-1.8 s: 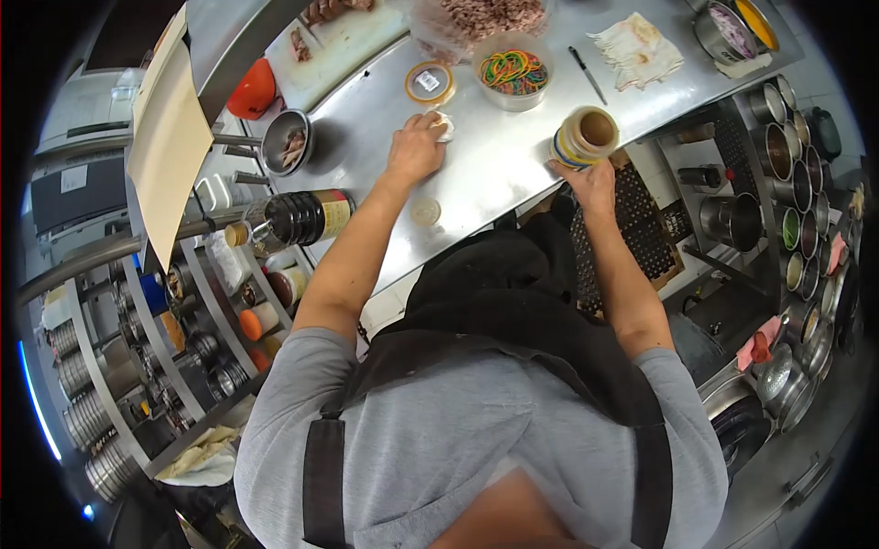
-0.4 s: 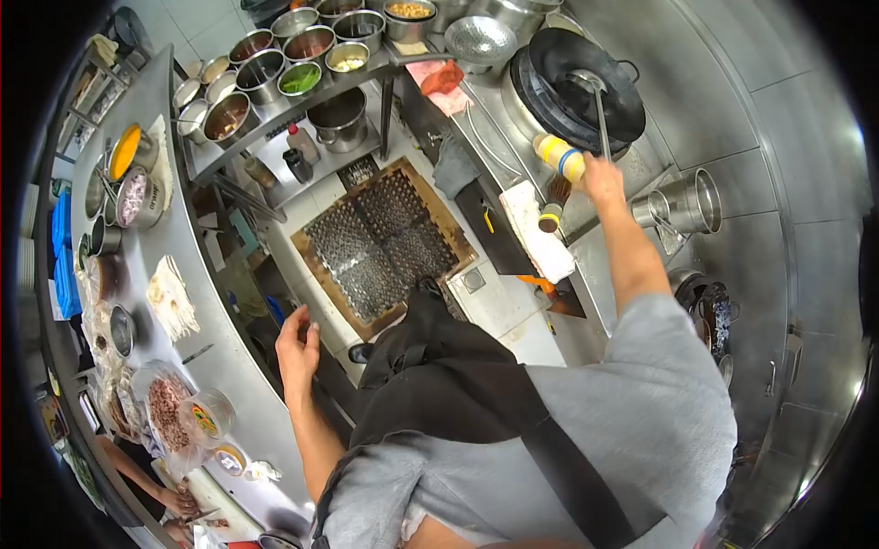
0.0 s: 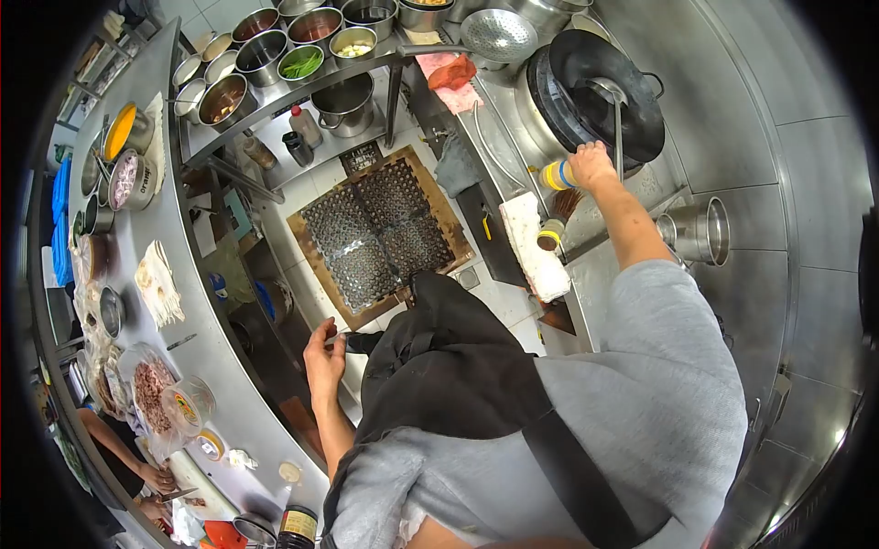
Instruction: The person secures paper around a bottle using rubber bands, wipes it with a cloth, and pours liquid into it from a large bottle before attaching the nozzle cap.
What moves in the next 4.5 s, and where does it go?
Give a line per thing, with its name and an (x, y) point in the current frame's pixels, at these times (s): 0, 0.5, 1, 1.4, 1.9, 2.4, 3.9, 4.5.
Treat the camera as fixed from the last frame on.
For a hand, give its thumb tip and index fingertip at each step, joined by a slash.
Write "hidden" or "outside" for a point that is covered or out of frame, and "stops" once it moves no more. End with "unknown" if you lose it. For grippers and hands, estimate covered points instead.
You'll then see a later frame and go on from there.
paper-wrapped squeeze bottle with rubber bands: (558, 174) (559, 184) (558, 185) (584, 188) (524, 167) (280, 406) (264, 544) outside
crumpled white tissue: (242, 458) (242, 458) (242, 458) (242, 458) (242, 458) (242, 458) (208, 536) (209, 538)
left hand: (339, 337)/(330, 318) (325, 309)/(317, 287) (344, 314)/(337, 294) (366, 296)/(360, 272) (415, 289)/(399, 248) (315, 442)/(250, 422) outside/(243, 534) outside/(229, 534)
right hand: (579, 167)/(580, 162) (581, 188)/(580, 177) (565, 213)/(580, 193) (556, 220)/(578, 215) (486, 206)/(504, 169) (328, 421)/(287, 400) (211, 542)/(207, 535) (221, 541)/(213, 541)

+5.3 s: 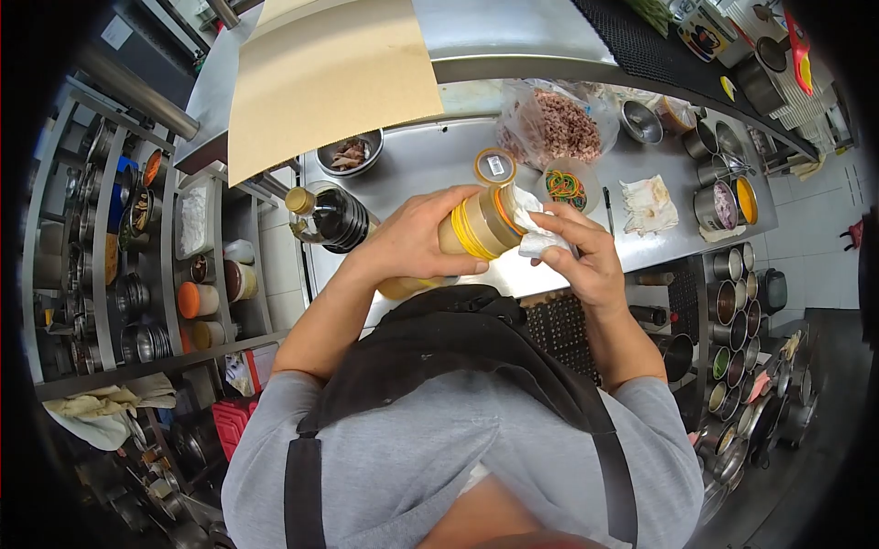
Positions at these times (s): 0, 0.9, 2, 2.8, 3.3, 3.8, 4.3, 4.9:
paper-wrapped squeeze bottle with rubber bands: (464, 233) (457, 248) (454, 238) (465, 229) (467, 230) (458, 249) (476, 220) (489, 217)
crumpled white tissue: (536, 226) (530, 203) (550, 191) (546, 174) (536, 211) (513, 251) (505, 236) (518, 235)
left hand: (482, 276)/(491, 202) (470, 212)/(485, 199) (421, 210)/(483, 203) (437, 199)/(483, 195) (483, 247)/(492, 192) (462, 263)/(495, 207) (484, 249)/(487, 186) (493, 247)/(504, 172)
right hand: (538, 248)/(529, 223) (513, 205)/(513, 198) (558, 199)/(555, 179) (559, 181)/(558, 155) (541, 206)/(536, 198) (535, 249)/(525, 226) (519, 235)/(515, 223) (529, 234)/(527, 222)

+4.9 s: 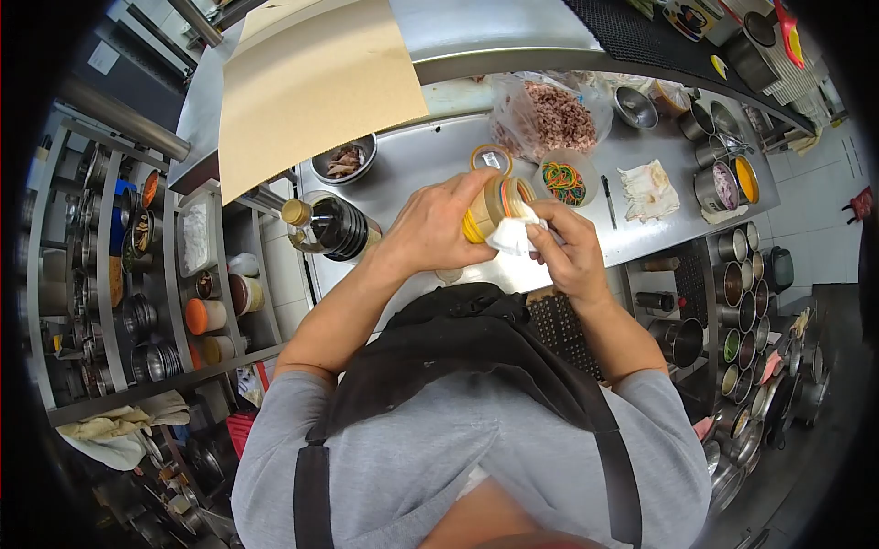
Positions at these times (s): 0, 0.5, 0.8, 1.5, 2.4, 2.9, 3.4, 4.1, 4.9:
paper-wrapped squeeze bottle with rubber bands: (485, 215) (467, 233) (476, 216) (469, 212) (475, 223) (460, 213) (467, 229) (443, 198) (445, 203)
crumpled white tissue: (515, 232) (514, 256) (505, 230) (534, 195) (525, 192) (547, 184) (537, 230) (569, 283) (517, 252)
left hand: (491, 245)/(496, 169) (479, 280)/(505, 205) (487, 243)/(478, 178) (482, 242)/(469, 175) (473, 265)/(485, 191) (455, 184)/(463, 166) (461, 219)/(470, 198) (459, 219)/(434, 184) (517, 263)/(516, 235)
right hand: (526, 230)/(524, 218) (523, 245)/(517, 228) (515, 228)/(511, 215) (547, 202)/(543, 189) (536, 200)/(532, 184) (550, 180)/(546, 167) (543, 238)/(542, 225) (575, 284)/(580, 279) (524, 255)/(523, 243)

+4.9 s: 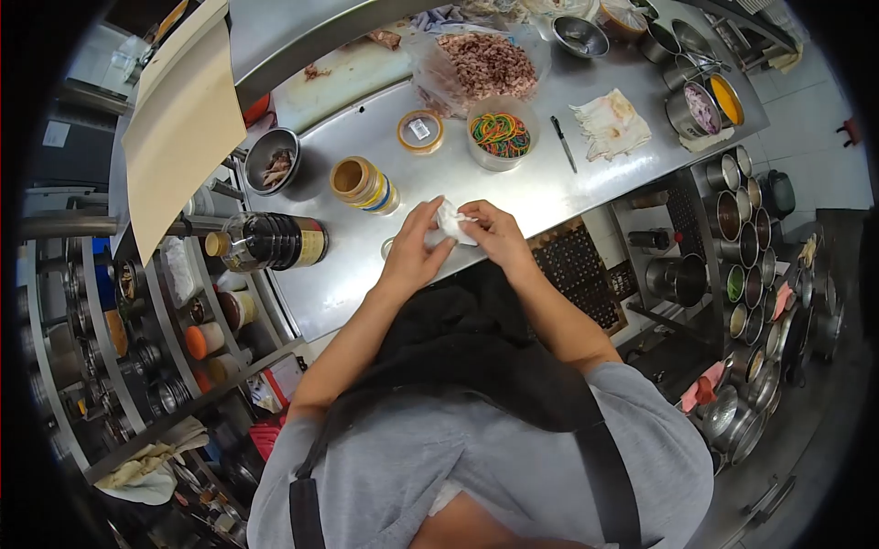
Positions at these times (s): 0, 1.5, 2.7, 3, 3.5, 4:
crumpled white tissue: (455, 222) hidden hidden (446, 192) stops
roll of tan tape with barcode label: (420, 132) (514, 122) (487, 163) (394, 309) (288, 417) (229, 387)
clear plastic tub of colorful rubber bands: (501, 135) (501, 135) (501, 167) (412, 308) (292, 420) (233, 386)
black pen: (563, 143) (559, 78) (506, 131) (407, 276) (277, 397) (226, 368)
left hand: (446, 237)/(440, 207) (520, 149)/(507, 103) (464, 185)/(460, 178) (380, 341)/(377, 317) (285, 441)/(278, 425) (225, 407)/(224, 394)
right hand: (463, 224)/(460, 211) (552, 88)/(554, 83) (554, 105)/(547, 101) (459, 241)/(459, 243) (340, 397)/(340, 389) (211, 360)/(207, 352)

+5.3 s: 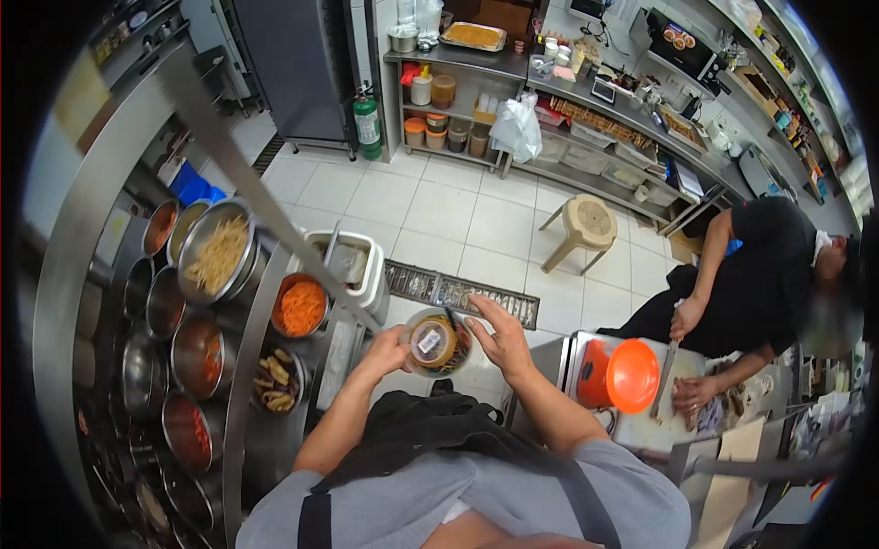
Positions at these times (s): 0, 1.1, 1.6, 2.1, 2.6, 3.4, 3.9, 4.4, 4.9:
roll of tan tape with barcode label: (433, 340) (464, 114) (449, 110) (457, 110) hidden hidden hidden hidden hidden
clear plastic tub of colorful rubber bands: (438, 344) (467, 113) (451, 108) (459, 112) hidden hidden hidden hidden hidden
black pen: (455, 323) (472, 104) (450, 101) hidden hidden hidden hidden hidden hidden
left hand: (407, 347)/(416, 332) (455, 115)/(453, 117) (443, 108)/(437, 113) (454, 111)/(451, 113) (431, 137)/(430, 138) (531, 248)/(523, 251) (461, 330)/(453, 340) (497, 292)/(501, 293) (472, 311)/(468, 324)
right hand: (469, 322)/(472, 298) (542, 216)/(543, 217) (541, 134)/(543, 136) (553, 145)/(556, 151) (527, 121)/(529, 125) (441, 114)/(438, 115) (433, 169)/(429, 170) (418, 179)/(413, 182) (351, 217)/(346, 219)

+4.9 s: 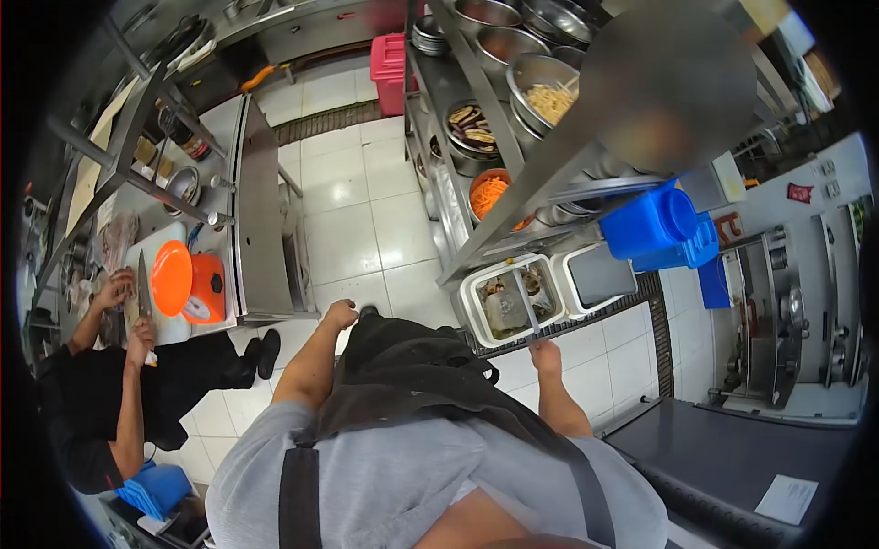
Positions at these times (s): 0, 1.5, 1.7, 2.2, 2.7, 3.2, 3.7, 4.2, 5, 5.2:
left hand: (352, 318)/(353, 307) (298, 129)/(298, 132) (288, 111)/(288, 113) (241, 78)/(240, 82) (230, 98)/(228, 107) (250, 124)/(247, 140) (322, 99)/(330, 113) (335, 66)/(345, 75) (514, 76)/(516, 84) (512, 73)/(514, 77)
right hand: (530, 346)/(534, 343) (366, 70)/(370, 71) (354, 73)/(357, 74) (314, 53)/(315, 54) (246, 71)/(246, 72) (225, 93)/(226, 97) (248, 122)/(249, 127) (248, 113)/(250, 118) stops

